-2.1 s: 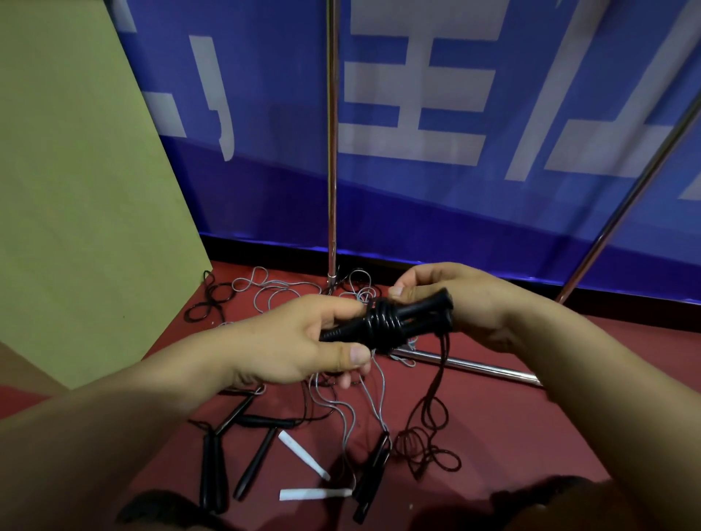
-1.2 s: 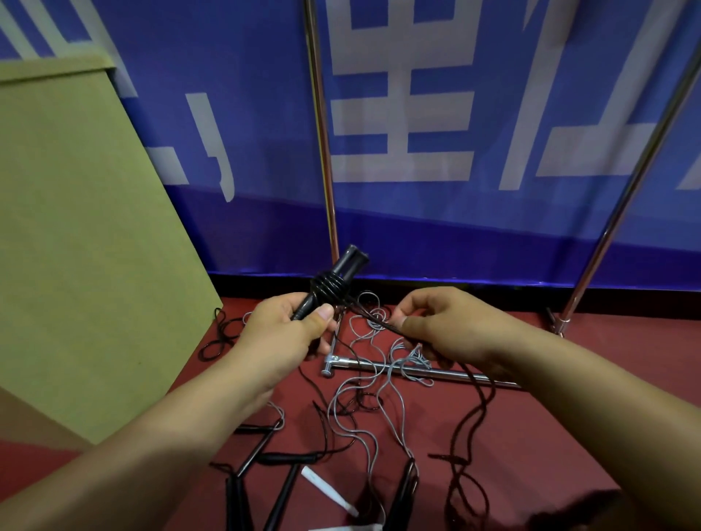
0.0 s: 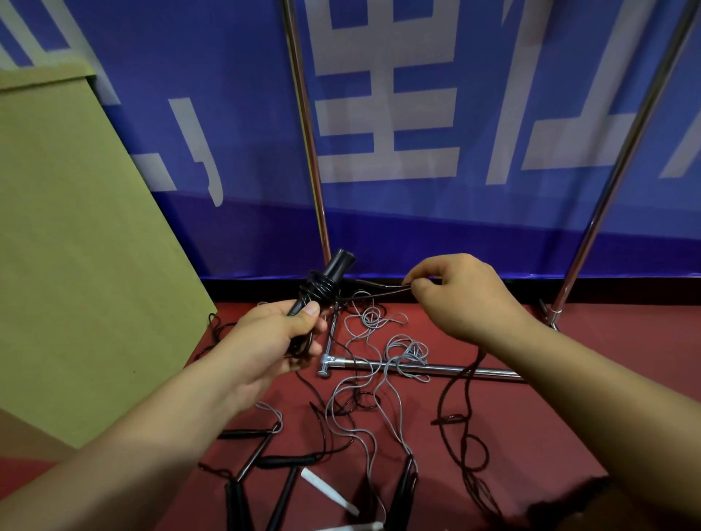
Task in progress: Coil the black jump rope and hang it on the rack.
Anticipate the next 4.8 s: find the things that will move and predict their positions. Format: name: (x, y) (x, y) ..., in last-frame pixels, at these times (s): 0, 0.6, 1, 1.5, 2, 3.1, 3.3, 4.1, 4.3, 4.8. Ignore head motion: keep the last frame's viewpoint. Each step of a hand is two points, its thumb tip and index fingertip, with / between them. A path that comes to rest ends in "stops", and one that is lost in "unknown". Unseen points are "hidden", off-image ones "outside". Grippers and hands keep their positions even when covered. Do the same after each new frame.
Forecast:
black jump rope: (321, 289) (319, 294) (322, 292) (327, 286) (342, 310) (387, 370) (390, 370) (349, 283) (330, 286) (313, 297)
left hand: (320, 306)/(326, 320) (315, 310)/(304, 262) (315, 308)/(321, 266) (320, 301)/(330, 262) (331, 322)/(346, 281) (376, 394)/(368, 396) (372, 392)/(359, 390) (342, 315)/(352, 306) (323, 315)/(331, 313) (306, 317)/(308, 317)
right hand: (421, 278)/(404, 286) (373, 308)/(376, 310) (386, 294)/(388, 295) (413, 273)/(411, 280) (379, 318)/(384, 320) (383, 319)/(379, 318) (385, 316)/(388, 319) (376, 306)/(383, 324) (369, 312)/(371, 327) (373, 329)/(361, 328)

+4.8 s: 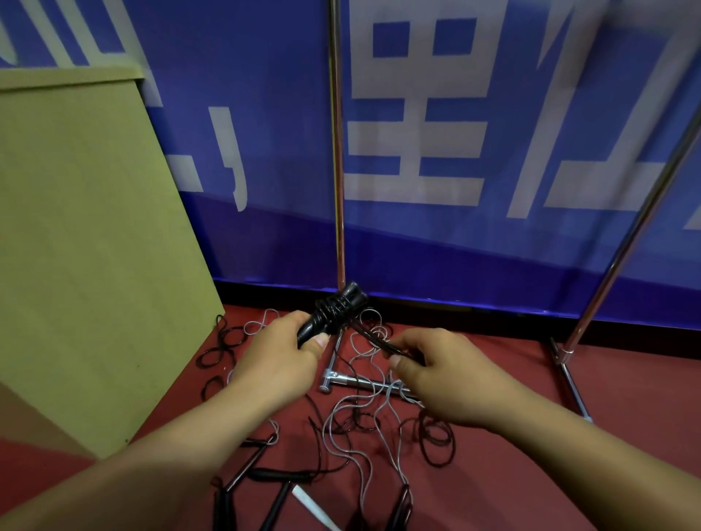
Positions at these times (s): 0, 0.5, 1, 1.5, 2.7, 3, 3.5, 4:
black jump rope: (332, 313) (351, 341) (406, 377) (430, 379) (359, 287) (361, 296) (355, 312) (391, 375)
left hand: (323, 332)/(325, 333) (338, 360)/(340, 353) (387, 397)/(374, 392) (402, 405)/(397, 387) (353, 310)/(351, 311) (351, 316)/(349, 313) (351, 327)/(343, 329) (368, 394)/(358, 389)
right hand: (390, 353)/(377, 349) (391, 342)/(402, 353) (406, 330)/(416, 331) (416, 333)/(421, 341) (376, 337)/(384, 352) (373, 350)/(389, 366) (373, 364)/(386, 370) (388, 338)/(394, 339)

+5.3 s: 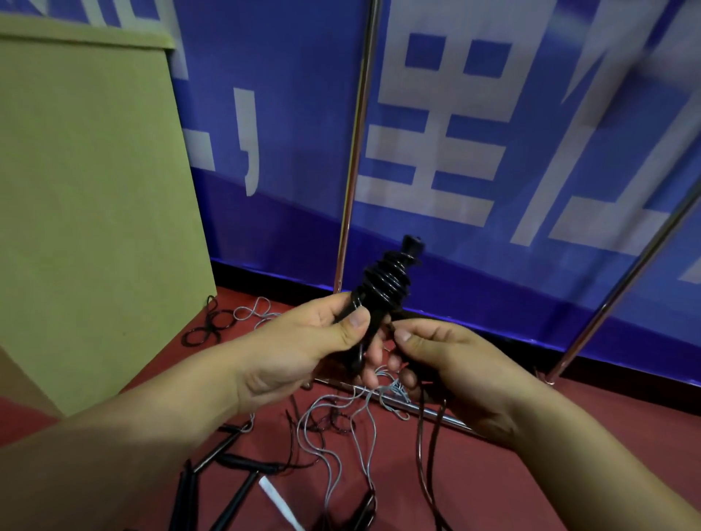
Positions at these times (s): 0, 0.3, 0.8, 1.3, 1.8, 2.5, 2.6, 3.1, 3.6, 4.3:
black jump rope: (384, 284) (354, 267) (352, 282) (364, 323) (366, 375) (400, 434) (401, 438) (424, 439) (430, 417) (390, 316)
left hand: (374, 313)/(391, 326) (348, 290)/(364, 303) (345, 300)/(352, 314) (349, 340)/(341, 335) (362, 395)/(347, 394) (378, 453)/(374, 440) (376, 456)/(367, 444) (397, 464)/(395, 456) (404, 445)/(390, 446) (377, 344)/(368, 349)
right hand: (391, 333)/(371, 347) (397, 325)/(384, 336) (384, 341)/(385, 349) (373, 380)/(390, 377) (374, 387)/(376, 377) (392, 401)/(391, 385) (390, 402)/(388, 388) (387, 372)/(387, 367) (394, 344)/(394, 346) (373, 335)/(374, 352)

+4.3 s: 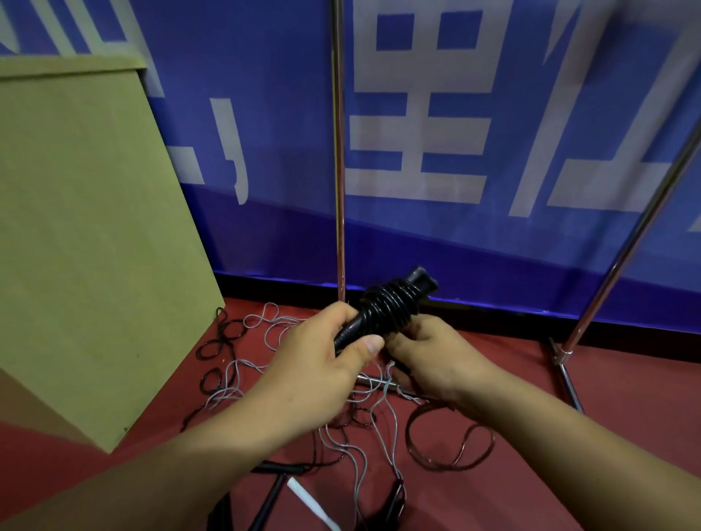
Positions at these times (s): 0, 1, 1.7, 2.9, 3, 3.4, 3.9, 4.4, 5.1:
black jump rope: (387, 307) (349, 311) (396, 371) (386, 309) (381, 297) (367, 282) (344, 302) (375, 357) (411, 371)
left hand: (376, 337)/(368, 343) (339, 326)/(319, 324) (372, 378)/(372, 371) (353, 306)/(363, 325) (351, 300)/(363, 312) (336, 286)/(351, 301) (320, 302)/(320, 316) (361, 352)/(349, 358) (377, 355)/(370, 371)
right hand: (374, 328)/(376, 345) (374, 356)/(385, 372) (392, 328)/(413, 326) (383, 329)/(380, 359) (375, 314)/(368, 343) (363, 321)/(363, 366) (350, 367)/(360, 368) (383, 333)/(389, 330) (392, 333)/(399, 337)

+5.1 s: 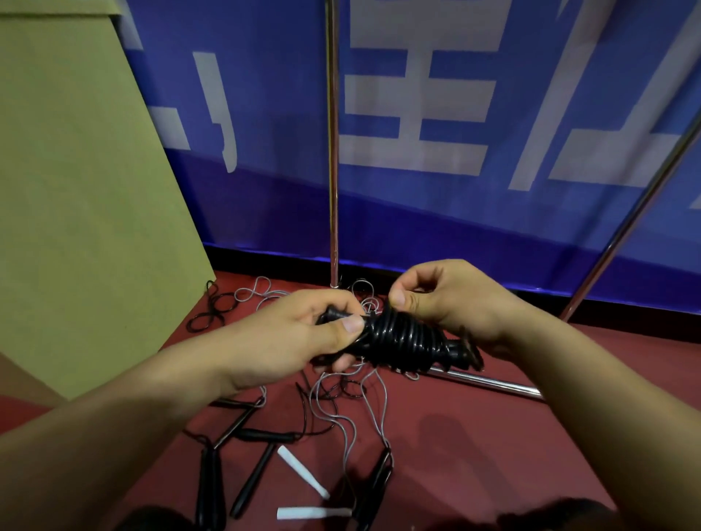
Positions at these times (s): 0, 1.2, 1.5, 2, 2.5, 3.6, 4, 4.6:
black jump rope: (401, 340) (365, 304) (347, 308) (339, 326) (374, 357) (403, 289) (363, 273) (359, 301)
left hand: (365, 323)/(358, 341) (345, 291)/(332, 307) (331, 295)/(319, 302) (329, 311)/(313, 318) (353, 332)/(344, 348) (367, 292)/(395, 300) (328, 265)/(337, 289) (333, 277)/(316, 305)
right hand: (382, 302)/(390, 307) (335, 375)/(332, 369) (337, 376)/(345, 386) (344, 357)/(360, 375) (368, 308)/(379, 326) (388, 313)/(406, 324) (348, 330)/(357, 336) (347, 351)/(342, 344)

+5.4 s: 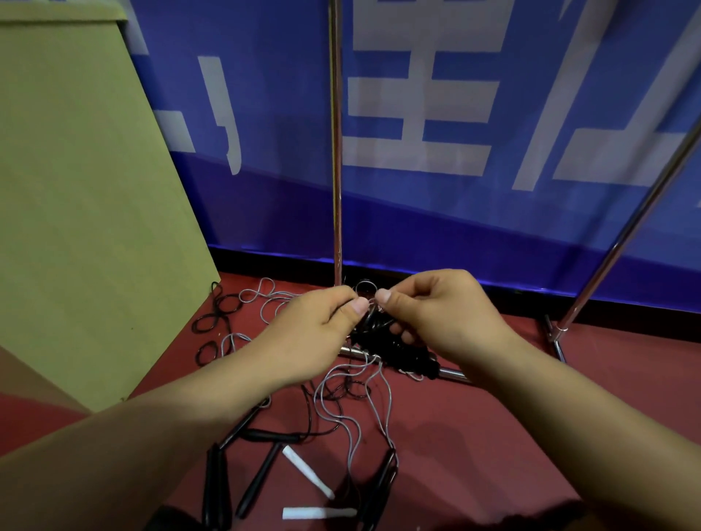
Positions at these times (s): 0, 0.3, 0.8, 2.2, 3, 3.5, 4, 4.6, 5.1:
black jump rope: (392, 346) (395, 345) (394, 321) (379, 294) (377, 283) (373, 286) (383, 290) (405, 276) (472, 166)
left hand: (365, 301)/(357, 326) (380, 281)/(359, 319) (386, 270)/(400, 286) (368, 263)/(381, 275) (384, 272)/(387, 279) (401, 291)/(384, 281) (415, 306)/(392, 292) (431, 252)/(422, 275) (505, 115)/(503, 142)
right hand: (377, 291)/(383, 308) (376, 279)/(386, 307) (411, 254)/(415, 284) (387, 267)/(382, 275) (397, 255)/(399, 278) (392, 258)/(400, 282) (402, 271)/(396, 286) (440, 230)/(431, 241) (515, 97)/(507, 104)

